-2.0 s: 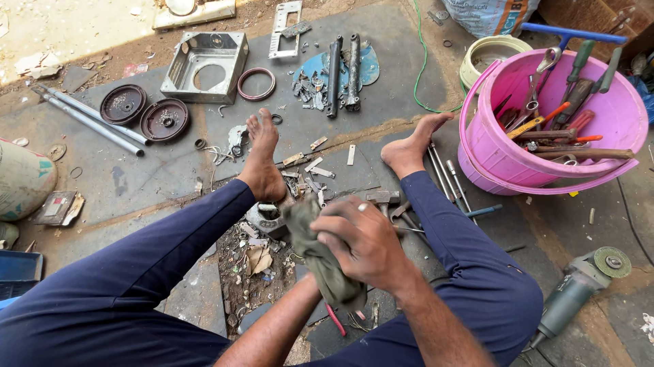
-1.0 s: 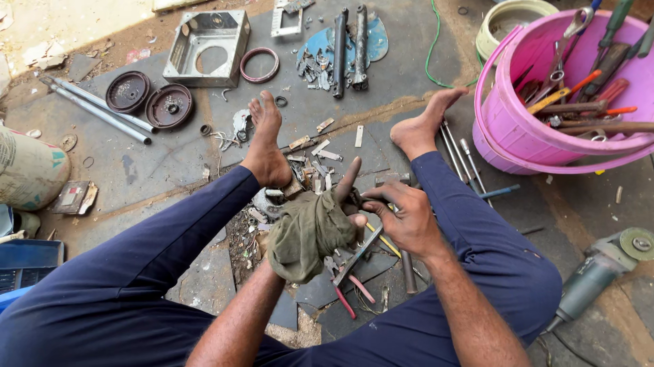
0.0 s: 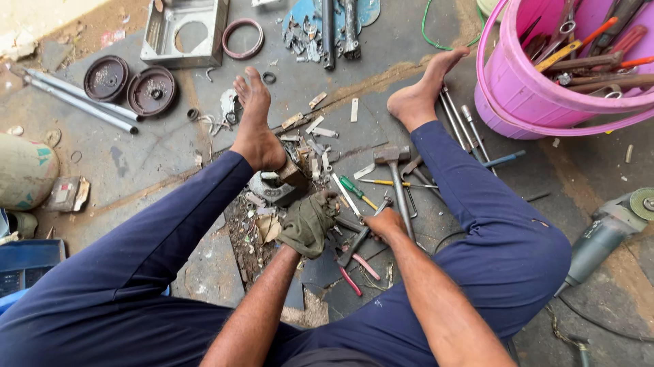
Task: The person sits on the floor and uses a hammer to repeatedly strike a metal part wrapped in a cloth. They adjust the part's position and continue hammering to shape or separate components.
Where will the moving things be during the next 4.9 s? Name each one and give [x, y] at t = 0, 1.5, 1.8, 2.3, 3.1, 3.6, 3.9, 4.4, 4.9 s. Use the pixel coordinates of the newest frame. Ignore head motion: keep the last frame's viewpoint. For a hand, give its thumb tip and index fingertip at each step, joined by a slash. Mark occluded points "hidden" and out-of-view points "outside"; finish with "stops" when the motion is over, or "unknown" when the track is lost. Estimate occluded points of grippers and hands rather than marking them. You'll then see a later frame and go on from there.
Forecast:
olive green cloth: [308, 223] [282, 172] [288, 167] [277, 160] [277, 156] [281, 164] stops
steel chisel with mushroomed head: [364, 233] [309, 148] [315, 148] [303, 149] [303, 145] [310, 159] stops
small sledgehammer: [400, 192] [400, 192] [400, 192] [400, 192] [400, 192] [400, 192] [400, 192] [389, 183] [380, 145]
small electric motor with coil: [279, 183] hidden hidden [299, 181] [291, 186] stops
left hand: [335, 212]/[336, 196] [306, 143]/[313, 143] [323, 167]/[318, 148] [294, 139]/[307, 142] [295, 125]/[304, 132] [304, 137]/[311, 142] [310, 161]/[315, 149] [310, 160]/[315, 152] [311, 155]/[315, 146]
right hand: [358, 216]/[367, 225] [358, 187]/[362, 179] [322, 189]/[325, 160] [313, 189]/[313, 158] [389, 155]/[389, 143] [388, 156]/[391, 145] [393, 161]/[397, 155] [378, 192]/[391, 184] [364, 168]/[376, 164]

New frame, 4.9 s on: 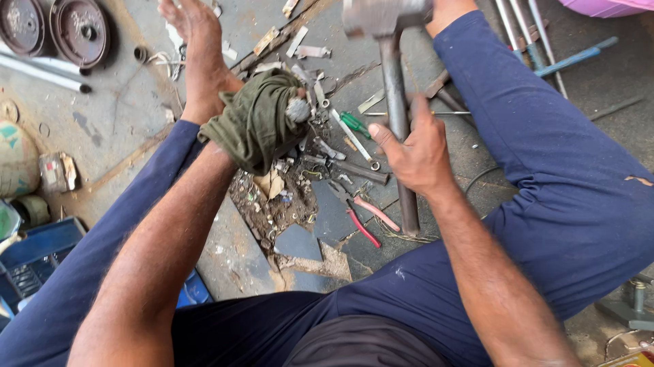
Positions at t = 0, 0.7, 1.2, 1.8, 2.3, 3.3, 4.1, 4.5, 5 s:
olive green cloth: [255, 121] [263, 116] [264, 105] [229, 138] [188, 171] [186, 210] [183, 210] [196, 206] [192, 214]
steel chisel with mushroomed head: [297, 111] [306, 101] [299, 63] [258, 104] [176, 130] [157, 178] [156, 171] [171, 168] [174, 175]
small sledgehammer: [396, 102] [354, 161] [485, 154] [357, 155] [351, 160] [371, 178] stops
small electric motor with coil: [283, 140] [283, 140] [283, 140] [283, 140] [283, 140] [252, 126] [255, 123] [259, 125] [260, 129]
left hand: [298, 102]/[302, 83] [308, 94]/[306, 85] [292, 59]/[305, 54] [266, 98]/[254, 71] [192, 115]/[163, 92] [166, 162]/[161, 157] [166, 155]/[161, 149] [147, 165]/[159, 147] [165, 168]/[161, 148]
right hand: [375, 123]/[392, 111] [380, 167]/[384, 166] [480, 142]/[461, 151] [345, 159]/[352, 157] [361, 177]/[370, 164] [245, 162]/[275, 105] [239, 135]/[278, 143] [255, 135]/[295, 141] [243, 156]/[279, 133]

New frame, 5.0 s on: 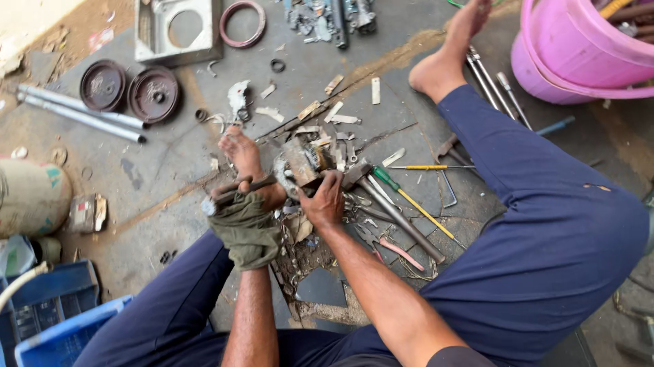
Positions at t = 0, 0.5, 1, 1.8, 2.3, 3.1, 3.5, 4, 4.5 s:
olive green cloth: [245, 229] [260, 170] [252, 169] [256, 168] [226, 154] [254, 138] [302, 143] [309, 156] [301, 165]
steel chisel with mushroomed head: [237, 194] [276, 136] [268, 133] [271, 130] [249, 112] [293, 66] [323, 97] [326, 124] [325, 142]
small electric motor with coil: [305, 166] [319, 159] [329, 155] [328, 158] [340, 160] [326, 172] [334, 169] [345, 180] [345, 180]
left hand: [236, 185]/[228, 174] [266, 115]/[266, 133] [287, 146]/[241, 114] [286, 146]/[243, 119] [272, 129]/[268, 124] [327, 84]/[304, 48] [329, 105]/[316, 86] [322, 120]/[341, 119] [334, 160]/[335, 137]
right hand: [292, 184]/[323, 167] [323, 171]/[300, 175] [321, 159]/[317, 182] [321, 158]/[309, 177] [330, 158]/[346, 157] [324, 186]/[323, 152] [339, 178]/[337, 151] [417, 116]/[422, 104] [411, 148]/[415, 139]

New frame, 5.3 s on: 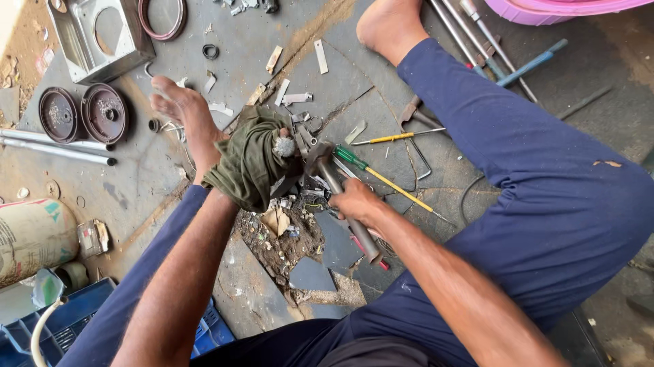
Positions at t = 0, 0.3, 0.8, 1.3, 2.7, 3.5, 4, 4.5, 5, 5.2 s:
olive green cloth: [252, 159] [254, 162] [261, 155] [265, 150] [256, 146] [271, 158] [266, 149] [276, 141] [268, 139] [265, 137]
steel chisel with mushroomed head: [285, 147] [287, 143] [296, 135] [305, 127] [281, 110] [317, 152] [305, 125] [315, 117] [304, 111] [299, 111]
small sledgehammer: [339, 194] [354, 159] [338, 174] [346, 134] [358, 142] [387, 127] [361, 163] [453, 116] [437, 102] [345, 143]
left hand: [275, 129]/[279, 118] [276, 130]/[286, 118] [291, 145]/[292, 124] [293, 128]/[296, 116] [281, 122]/[285, 107] [271, 121]/[293, 123] [278, 114]/[294, 103] [303, 117]/[297, 118] [290, 118]/[295, 105] [290, 118]/[294, 106]
right hand: [329, 202]/[337, 200] [351, 195]/[363, 181] [355, 199]/[364, 196] [361, 180]/[362, 185] [362, 164]/[374, 175] [392, 147]/[391, 163] [370, 188]/[379, 182] [425, 153]/[403, 154] [398, 154]/[383, 173] [358, 162]/[372, 165]

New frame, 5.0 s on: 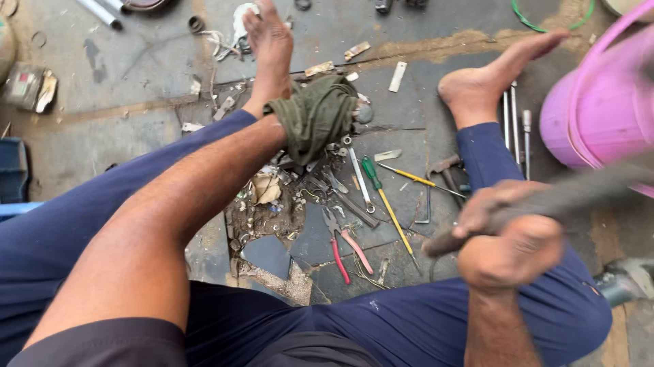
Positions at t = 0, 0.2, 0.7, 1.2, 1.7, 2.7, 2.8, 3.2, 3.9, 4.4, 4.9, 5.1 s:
olive green cloth: [315, 116] [313, 112] [309, 115] [297, 108] [299, 121] [308, 118] [306, 118] [315, 115] [313, 113] [299, 103] [299, 107] [303, 108]
steel chisel with mushroomed head: [362, 114] [358, 111] [349, 103] [340, 95] [341, 123] [352, 119] [351, 117] [361, 111] [359, 105] [344, 91] [336, 92] [345, 100]
small sledgehammer: [567, 196] [397, 165] [391, 158] [476, 155] [446, 157] [421, 182] [403, 176] [570, 206] [448, 147] [449, 152] [431, 175] [436, 172]
left hand: [347, 112]/[356, 104] [348, 112]/[355, 104] [345, 110]/[350, 100] [324, 77]/[343, 82] [337, 123]/[344, 112] [342, 110]/[352, 97] [337, 96]/[348, 93] [350, 111]/[355, 94] [349, 113]/[347, 85] [319, 51]/[275, 3] [320, 70]/[309, 51] [328, 80]/[343, 88]
right hand: [496, 211]/[462, 216] [399, 187]/[402, 194] [398, 176]/[396, 179] [469, 175]/[447, 185] [442, 184]/[428, 195] [412, 208]/[409, 214] [395, 204]/[396, 203] [566, 224]/[527, 205] [399, 175]/[405, 175] [435, 174]/[431, 191] [406, 184]/[414, 194] [411, 185]/[419, 197]

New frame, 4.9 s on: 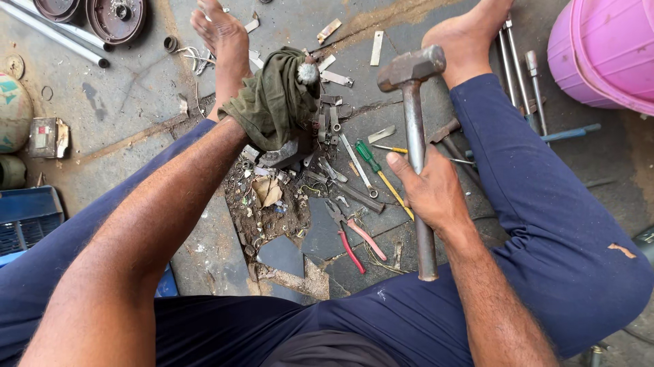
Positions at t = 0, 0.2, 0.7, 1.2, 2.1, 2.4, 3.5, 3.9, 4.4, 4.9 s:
olive green cloth: [274, 100] [276, 100] [293, 112] [302, 111] [295, 103] [287, 105] [304, 100] [305, 102] [307, 104] [316, 105]
steel chisel with mushroomed head: [308, 75] [318, 81] [338, 112] [339, 107] [341, 98] [333, 94] [346, 100] [350, 102] [347, 103] [366, 99]
small sledgehammer: [416, 143] [421, 138] [427, 146] [383, 177] [521, 138] [414, 136] [374, 167] [394, 158] [385, 157] [530, 186]
left hand: [282, 57]/[273, 40] [293, 65]/[315, 70] [325, 85]/[340, 85] [340, 113]/[349, 100] [328, 86]/[343, 88] [328, 81]/[340, 72] [341, 101]/[347, 91] [339, 104]/[345, 95] [343, 107]/[348, 99] [352, 103]/[357, 95]
right hand: [388, 157]/[404, 166] [393, 157]/[409, 168] [403, 166]/[420, 173] [373, 198]/[384, 203] [420, 173]/[415, 174] [395, 167]/[397, 179] [367, 195]/[377, 201] [383, 189]/[389, 191] [375, 188]/[387, 192] [509, 186]/[487, 184]

